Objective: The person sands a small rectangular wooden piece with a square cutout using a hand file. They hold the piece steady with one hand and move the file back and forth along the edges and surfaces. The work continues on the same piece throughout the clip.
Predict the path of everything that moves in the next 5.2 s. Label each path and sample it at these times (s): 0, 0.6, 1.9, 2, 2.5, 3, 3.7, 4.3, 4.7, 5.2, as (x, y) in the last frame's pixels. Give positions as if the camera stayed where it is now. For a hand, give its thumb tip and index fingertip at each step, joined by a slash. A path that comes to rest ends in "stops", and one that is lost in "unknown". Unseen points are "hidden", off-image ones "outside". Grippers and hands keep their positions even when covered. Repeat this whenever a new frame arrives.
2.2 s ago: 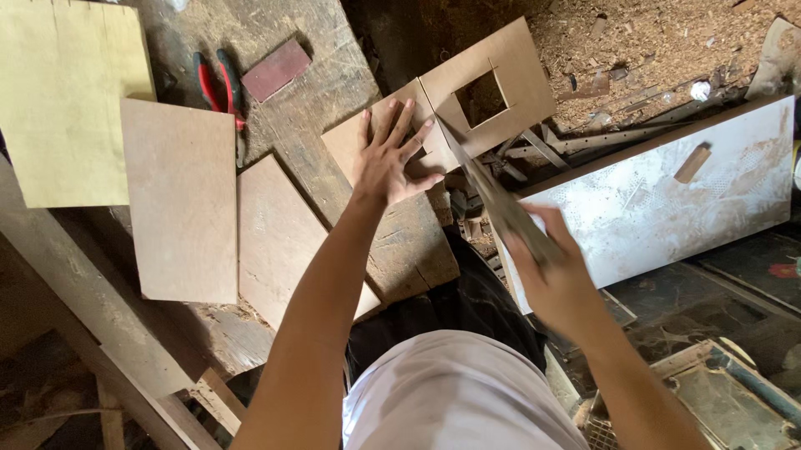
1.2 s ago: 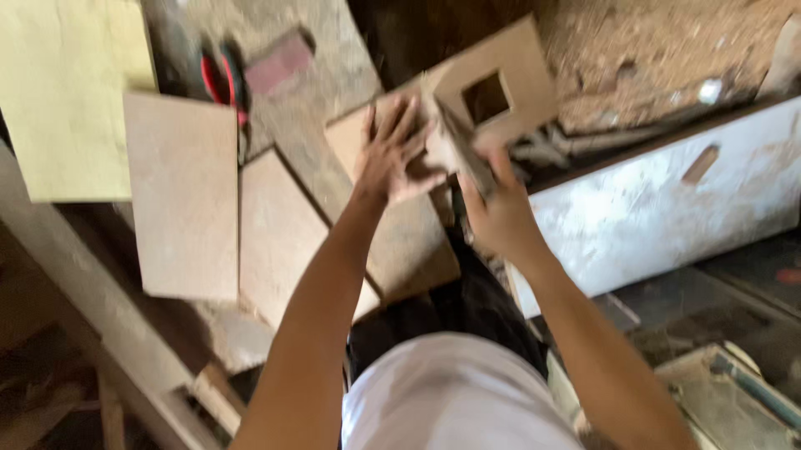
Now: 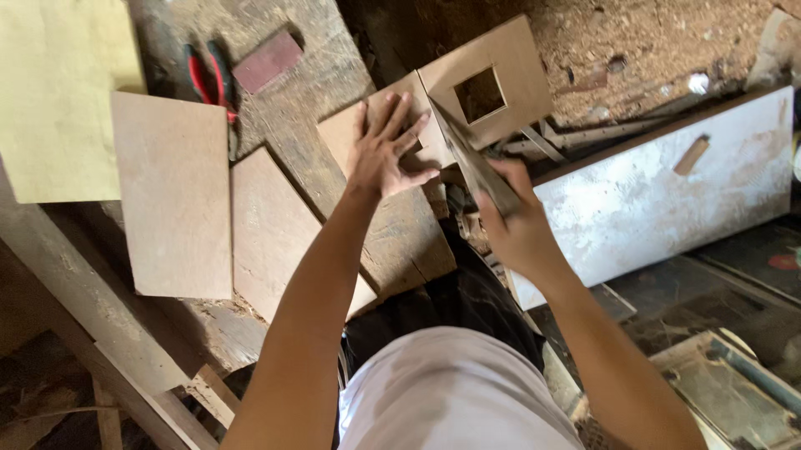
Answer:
hand saw with wooden handle: (476, 167) (471, 169) (517, 239) (515, 239) (513, 236) (508, 232) (495, 207) (473, 218) (473, 217) (475, 229)
plywood piece with square cutout: (416, 119) (414, 114) (414, 111) (414, 119) (418, 127) (418, 117) (418, 117) (399, 128) stops
left hand: (437, 181)/(426, 116) (438, 179)/(426, 112) (437, 180)/(424, 112) (436, 181)/(425, 112) (439, 184)/(429, 116) (442, 181)/(429, 116) (439, 179)/(427, 116) (423, 181)/(387, 134) (429, 189)/(386, 133) (428, 186)/(393, 130)
right hand: (483, 205)/(486, 180) (477, 205)/(480, 182) (533, 285)/(536, 256) (528, 283)/(527, 257) (528, 275)/(530, 250) (517, 269)/(518, 247) (503, 252)/(506, 222) (486, 265)/(491, 231) (481, 267)/(488, 231) (475, 274)/(481, 231)

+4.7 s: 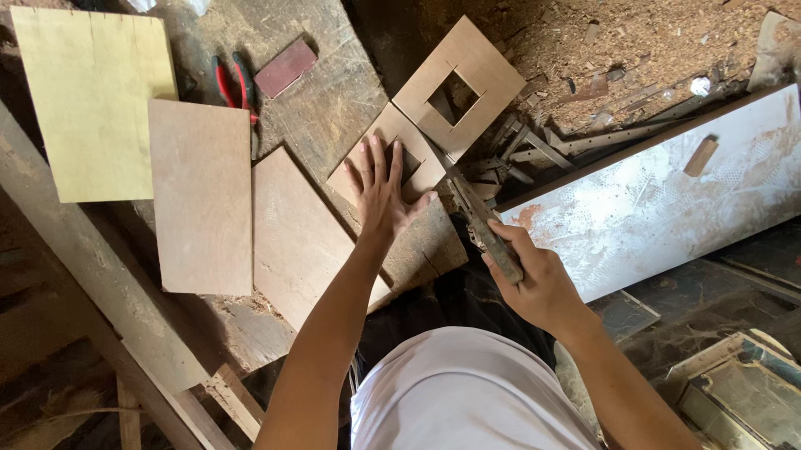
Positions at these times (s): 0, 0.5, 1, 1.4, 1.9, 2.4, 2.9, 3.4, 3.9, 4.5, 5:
hand saw with wooden handle: (478, 215) (480, 227) (475, 193) (462, 165) (447, 142) (476, 188) (500, 225) (511, 230) (514, 220) (497, 209) (496, 198)
plywood piece with square cutout: (408, 139) (407, 140) (408, 139) (403, 124) (401, 123) (402, 123) (407, 128) (404, 120) (409, 118) (385, 133) (383, 131)
left hand: (437, 195)/(396, 143) (437, 192)/(403, 140) (438, 183)/(403, 123) (435, 170)/(398, 105) (437, 172)/(408, 108) (435, 165)/(409, 107) (439, 168)/(410, 108) (439, 167)/(411, 105) (437, 170)/(412, 106) (436, 175)/(414, 109) (440, 165)/(414, 106)
right hand: (486, 264)/(493, 228) (480, 270)/(486, 229) (482, 233)/(480, 189) (471, 198)/(469, 164) (447, 164)/(448, 145) (478, 213)/(479, 178) (509, 252)/(511, 221) (521, 263)/(521, 231) (524, 257)/(525, 227) (511, 248)/(513, 216) (510, 245)/(510, 214)

